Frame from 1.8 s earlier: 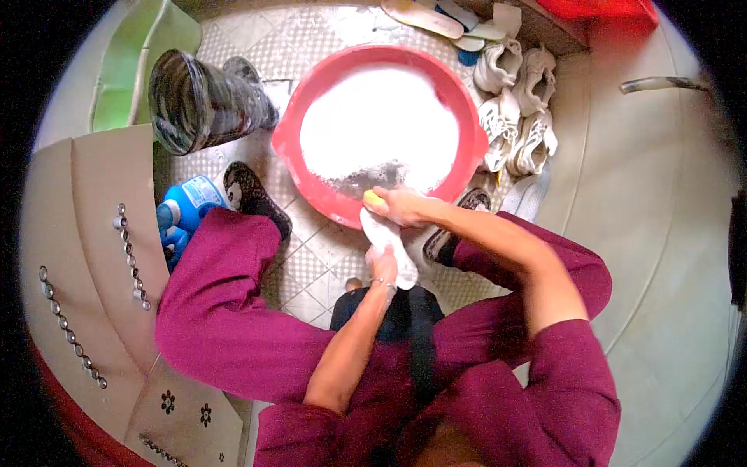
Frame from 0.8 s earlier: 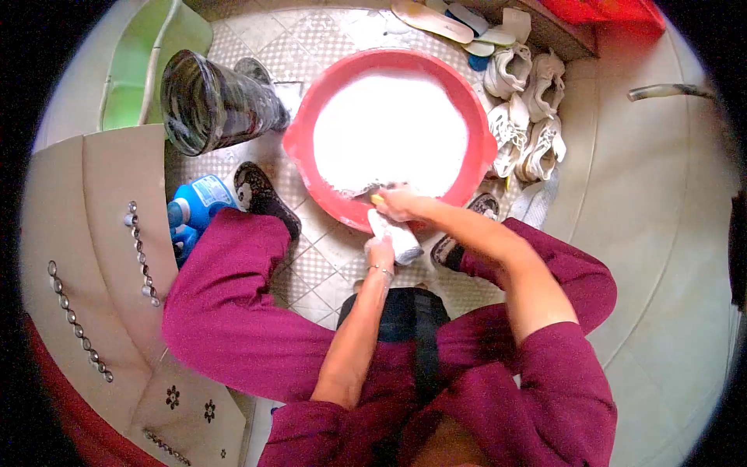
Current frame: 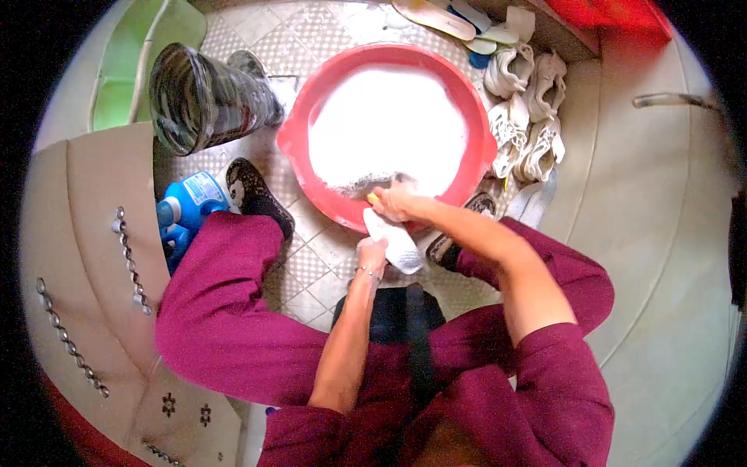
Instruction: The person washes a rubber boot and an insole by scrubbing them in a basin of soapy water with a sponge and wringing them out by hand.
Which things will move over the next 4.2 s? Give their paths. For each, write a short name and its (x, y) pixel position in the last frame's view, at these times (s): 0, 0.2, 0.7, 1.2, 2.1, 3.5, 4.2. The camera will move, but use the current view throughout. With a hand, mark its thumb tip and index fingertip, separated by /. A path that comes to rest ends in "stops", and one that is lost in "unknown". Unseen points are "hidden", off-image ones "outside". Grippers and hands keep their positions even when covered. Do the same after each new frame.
grey-white shoe insole: (393, 241) (389, 242) (392, 248) (389, 248) (373, 239) (381, 241) (345, 208)
yellow scrub brush: (378, 202) (388, 216) (391, 232) (416, 193) (371, 200) (380, 207) (423, 176)
left hand: (388, 234)/(391, 233) (387, 238)/(389, 231) (389, 238)/(390, 232) (391, 237)/(390, 228) (373, 241)/(375, 237) (385, 243)/(388, 237) (362, 231)/(356, 215)
right hand: (379, 206)/(380, 191) (392, 223)/(393, 207) (394, 242)/(385, 219) (405, 179)/(401, 176) (364, 202)/(366, 192) (381, 210)/(384, 198) (411, 169)/(409, 161)

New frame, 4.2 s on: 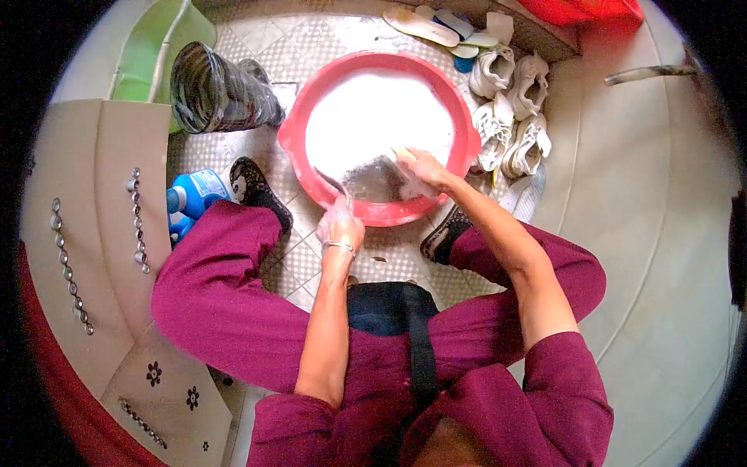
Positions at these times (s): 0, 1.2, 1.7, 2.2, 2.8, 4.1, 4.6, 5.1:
grey-white shoe insole: (337, 194) (381, 244) (379, 239) (383, 238) (392, 243) (390, 243) (387, 237) (387, 237)
yellow scrub brush: (411, 167) (370, 205) (366, 201) (371, 199) (375, 197) (386, 219) (385, 219) (366, 203)
left hand: (352, 214)/(347, 201) (376, 228)/(374, 228) (371, 235)/(374, 232) (377, 241)/(377, 242) (389, 238)/(389, 241) (379, 230)/(379, 236) stops
right hand: (399, 159)/(398, 154) (370, 211)/(369, 201) (365, 208)/(365, 194) (368, 204)/(373, 197) (372, 200)/(378, 194) (386, 226)/(382, 210) (383, 220)/(381, 205) (365, 207)/(370, 196)

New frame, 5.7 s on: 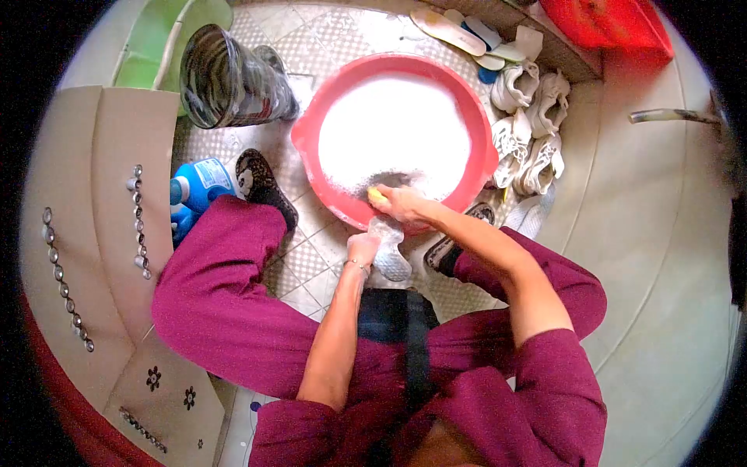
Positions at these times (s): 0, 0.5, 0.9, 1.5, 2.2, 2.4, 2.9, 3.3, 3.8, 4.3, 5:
grey-white shoe insole: (389, 246) (385, 246) (389, 251) (387, 244) (384, 254) (388, 245) (387, 240) (377, 232) (359, 226) (365, 203) (336, 233)
yellow scrub brush: (379, 197) (393, 188) (383, 219) (380, 198) (384, 226) (381, 204) (383, 204) (388, 213) (368, 206) (421, 190) (357, 227)
left hand: (375, 238)/(376, 239) (375, 236)/(374, 239) (384, 236)/(382, 235) (378, 236)/(376, 238) (379, 237)/(375, 239) (383, 233)/(384, 236) (385, 231)/(379, 234) (375, 231)/(372, 233) (360, 225)/(349, 228) (362, 206)/(350, 187) (347, 232)/(343, 243)
right hand: (378, 206)/(380, 194) (391, 184)/(397, 176) (378, 220)/(377, 203) (378, 205)/(382, 193) (384, 237)/(378, 215) (380, 211)/(383, 200) (382, 205)/(387, 196) (388, 224)/(389, 202) (367, 214)/(372, 197) (414, 169)/(398, 178) (358, 239)/(357, 211)

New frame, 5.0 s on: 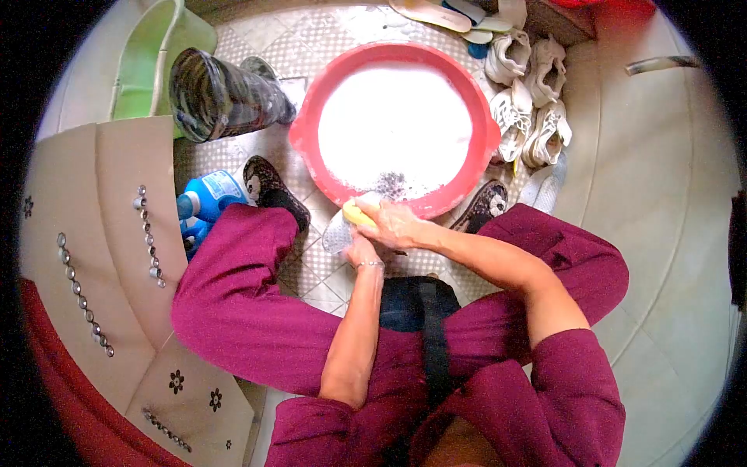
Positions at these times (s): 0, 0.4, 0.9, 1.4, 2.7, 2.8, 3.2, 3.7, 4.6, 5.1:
grey-white shoe insole: (345, 226) (355, 223) (358, 222) (358, 226) (356, 225) (354, 228) (353, 227) (378, 196) (385, 144) (398, 143)
yellow scrub brush: (362, 217) (371, 192) (383, 194) (385, 192) (380, 195) (376, 206) (376, 208) (416, 171) (422, 172) (426, 172)
left hand: (355, 224)/(354, 235) (355, 223)/(354, 225) (358, 224)/(358, 225) (355, 234)/(354, 232) (353, 232)/(356, 227) (355, 230)/(359, 224) (357, 227)/(357, 225) (379, 200)/(366, 186) (366, 137)/(372, 140) (348, 116)/(371, 134)
right hand: (363, 229)/(361, 201) (363, 199)/(369, 188) (378, 197)/(382, 185) (381, 198)/(385, 191) (378, 201)/(383, 188) (374, 216)/(375, 199) (374, 216)/(374, 197) (409, 180)/(409, 156) (402, 138)/(391, 125) (407, 140)/(405, 139)

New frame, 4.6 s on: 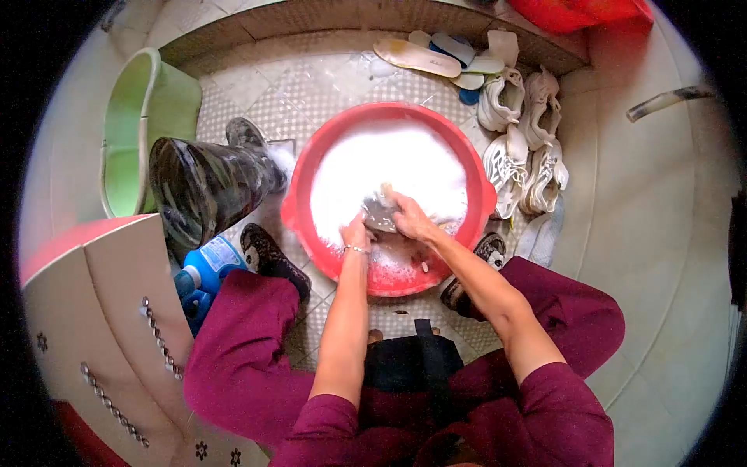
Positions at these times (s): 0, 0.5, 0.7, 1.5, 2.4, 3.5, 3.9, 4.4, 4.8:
grey-white shoe insole: (379, 215) (390, 234) (383, 239) (391, 327) (400, 316) (401, 273) (386, 229) (388, 236) (379, 241)
left hand: (359, 207)/(365, 208) (337, 207)/(363, 220) (334, 224)/(367, 226) (364, 280)/(389, 289) (372, 281)/(390, 279) (369, 252)/(385, 260) (368, 203)/(373, 208) (377, 216)/(374, 221) (346, 214)/(362, 215)
right hand: (396, 211)/(383, 197) (399, 237)/(398, 233) (395, 232)/(396, 223) (381, 312)/(380, 293) (380, 289)/(392, 284) (403, 229)/(403, 244) (387, 189)/(388, 203) (390, 205)/(394, 200) (374, 215)/(384, 226)

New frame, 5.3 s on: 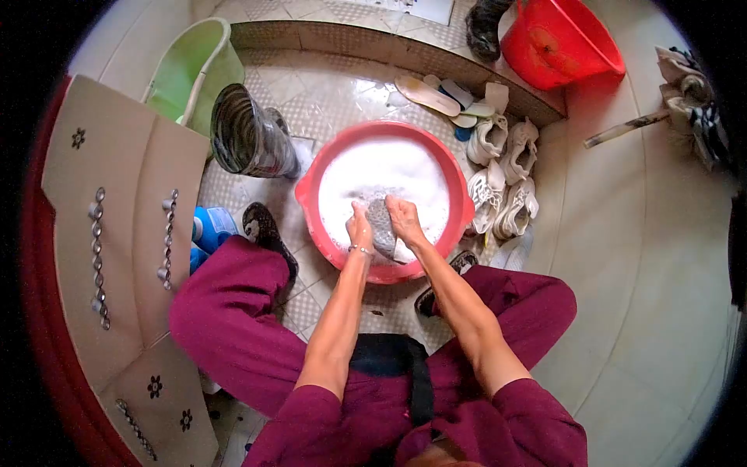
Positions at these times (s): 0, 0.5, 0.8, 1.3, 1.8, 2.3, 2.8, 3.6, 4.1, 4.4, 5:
grey-white shoe insole: (381, 224) (375, 229) (364, 201) (374, 226) (382, 217) (369, 212) (383, 213) (372, 227) (370, 212) (382, 206) (375, 205)
left hand: (358, 200)/(372, 208) (369, 220)/(363, 224) (359, 192)/(368, 204) (361, 186)/(374, 207) (357, 187)/(363, 207) (358, 197)/(365, 207) (367, 188)/(383, 200) (360, 215)/(357, 220) (353, 182)/(370, 193) (361, 185)/(380, 192) (350, 189)/(361, 205)
right hand: (386, 197)/(387, 213) (378, 220)/(380, 218) (372, 203)/(376, 208) (375, 206)/(376, 213) (383, 193)/(389, 202) (373, 199)/(374, 205) (386, 195)/(389, 199) (383, 214)/(386, 212) (376, 197)/(377, 201) (390, 201)/(395, 202) (384, 206)/(384, 195)

